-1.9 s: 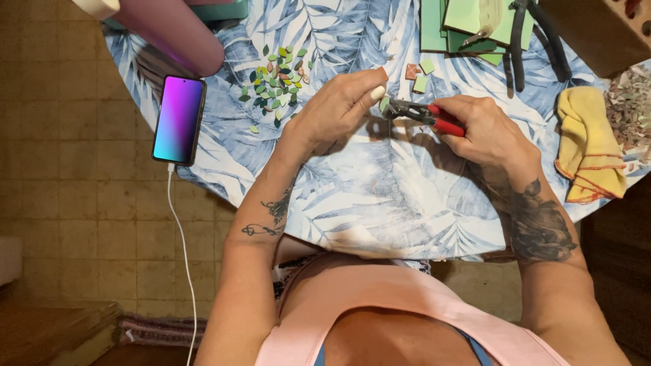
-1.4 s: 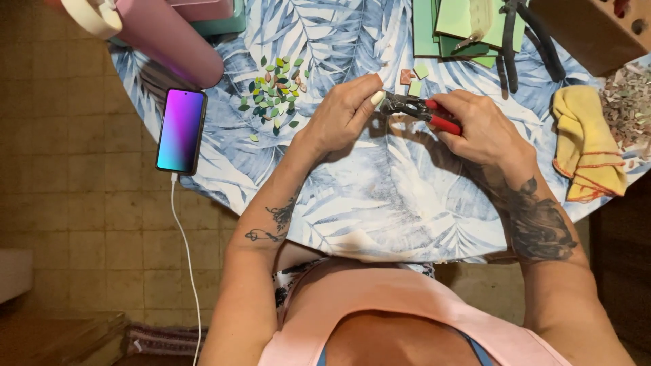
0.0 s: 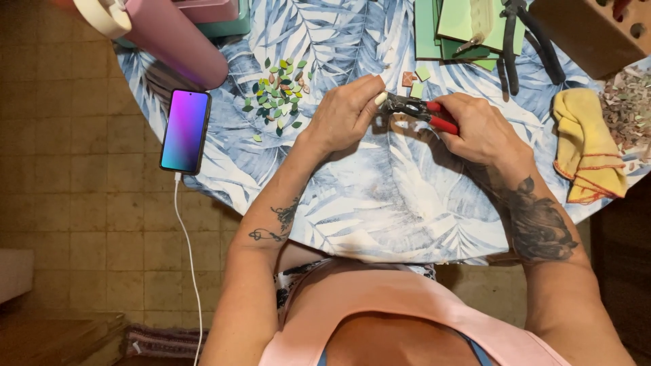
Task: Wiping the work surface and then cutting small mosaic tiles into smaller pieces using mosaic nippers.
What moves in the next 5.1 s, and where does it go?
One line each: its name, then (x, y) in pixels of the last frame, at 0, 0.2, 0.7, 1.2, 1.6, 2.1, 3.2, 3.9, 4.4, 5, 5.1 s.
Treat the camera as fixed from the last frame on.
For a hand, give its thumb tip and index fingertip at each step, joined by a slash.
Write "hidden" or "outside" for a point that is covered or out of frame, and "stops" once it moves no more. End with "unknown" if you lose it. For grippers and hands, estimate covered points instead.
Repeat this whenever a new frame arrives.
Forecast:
right hand: (439, 132)/(435, 106) (440, 132)/(435, 102) (441, 131)/(438, 103) (436, 128)/(433, 107) (430, 121)/(432, 104) (437, 124)/(434, 104) (435, 132)/(428, 98) (438, 128)/(433, 103) (433, 129)/(428, 97) (437, 132)/(430, 99) (438, 132)/(432, 100)

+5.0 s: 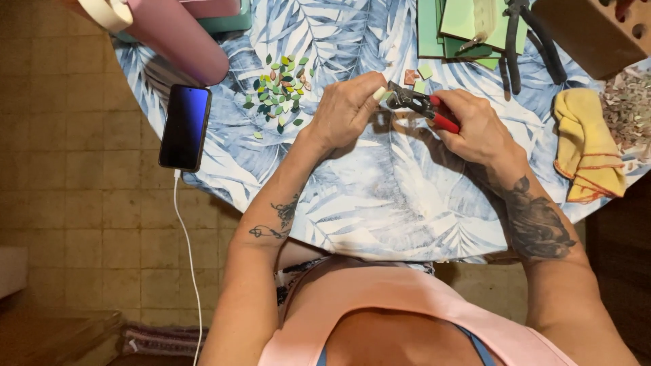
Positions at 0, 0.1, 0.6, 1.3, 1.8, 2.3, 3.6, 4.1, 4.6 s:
right hand: (439, 130)/(433, 98) (441, 131)/(434, 99) (441, 127)/(437, 109) (435, 129)/(432, 95) (437, 126)/(434, 96) (435, 125)/(432, 93) (438, 123)/(435, 96) (439, 129)/(433, 91) (444, 124)/(439, 110)

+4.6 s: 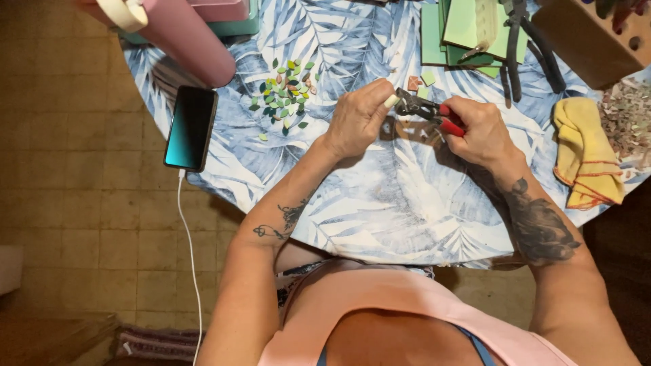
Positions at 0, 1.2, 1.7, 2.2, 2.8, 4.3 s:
red-handled mosaic nippers: (430, 112) (455, 83) (456, 83) (457, 81) (467, 74) (453, 66)
small green leaf-shaped tile piece: hidden (398, 86) (400, 91) (353, 71) (307, 51) (308, 52)
left hand: (391, 97)/(387, 110) (401, 105)/(399, 104) (402, 109)/(399, 101) (385, 89)/(389, 89) (302, 50)/(302, 43) (372, 75)/(378, 80)
right hand: (447, 129)/(441, 115) (449, 111)/(449, 86) (449, 110)/(450, 85) (450, 107)/(447, 88) (455, 96)/(449, 87) (447, 83)/(442, 97)

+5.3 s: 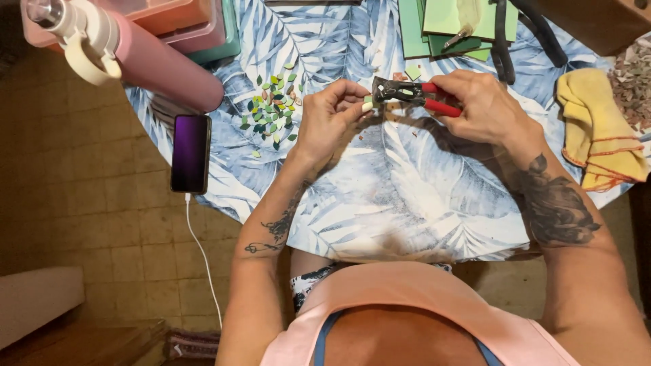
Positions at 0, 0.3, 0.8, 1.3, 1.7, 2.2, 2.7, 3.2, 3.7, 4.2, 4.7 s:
red-handled mosaic nippers: (415, 96) (415, 97) (415, 99) (418, 99) (410, 100) (404, 106) (399, 108) (417, 81) (413, 92) (404, 103) (402, 104)
small green square tile with terracotta back: (368, 101) (370, 103) (370, 103) (372, 100) (367, 102) (362, 107) (358, 109) (363, 103) (346, 92) (351, 98) (352, 102)
left hand: (367, 103)/(366, 93) (369, 105)/(368, 94) (367, 106)/(368, 95) (358, 101)/(365, 86) (362, 116)/(372, 87) (360, 116)/(370, 91) (361, 117)/(372, 88) (370, 111)/(372, 95) (344, 88)/(348, 72) (351, 89)/(350, 81) (354, 91)/(352, 84)
right hand: (438, 117)/(432, 87) (438, 117)/(432, 88) (439, 120)/(431, 88) (442, 125)/(432, 99) (433, 118)/(429, 93) (424, 117)/(425, 94) (422, 111)/(426, 100) (441, 101)/(441, 79) (428, 113)/(429, 88) (419, 129)/(413, 96) (416, 132)/(410, 97)

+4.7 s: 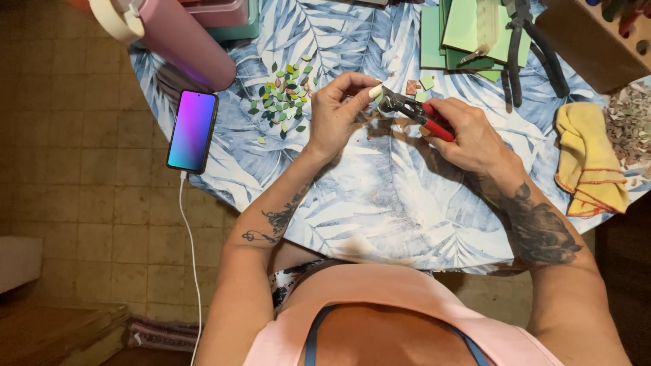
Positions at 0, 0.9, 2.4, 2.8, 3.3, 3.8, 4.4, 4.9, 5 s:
red-handled mosaic nippers: (417, 111) (418, 116) (417, 128) (421, 122) (421, 114) stops
small green square tile with terracotta back: (378, 99) (379, 107) (375, 127) (379, 116) (384, 107) hidden hidden hidden hidden
left hand: (378, 89)/(377, 83) (374, 100)/(378, 109) (372, 120)/(383, 123) (374, 110)/(377, 118) (377, 102)/(379, 110) (378, 102)/(379, 112) (381, 106)/(379, 116) (376, 103)/(377, 112) (375, 103)/(376, 113)
right hand: (427, 140)/(427, 105) (434, 141)/(427, 110) (434, 151)/(421, 112) (438, 144)/(426, 113) (438, 139)/(429, 105) stops

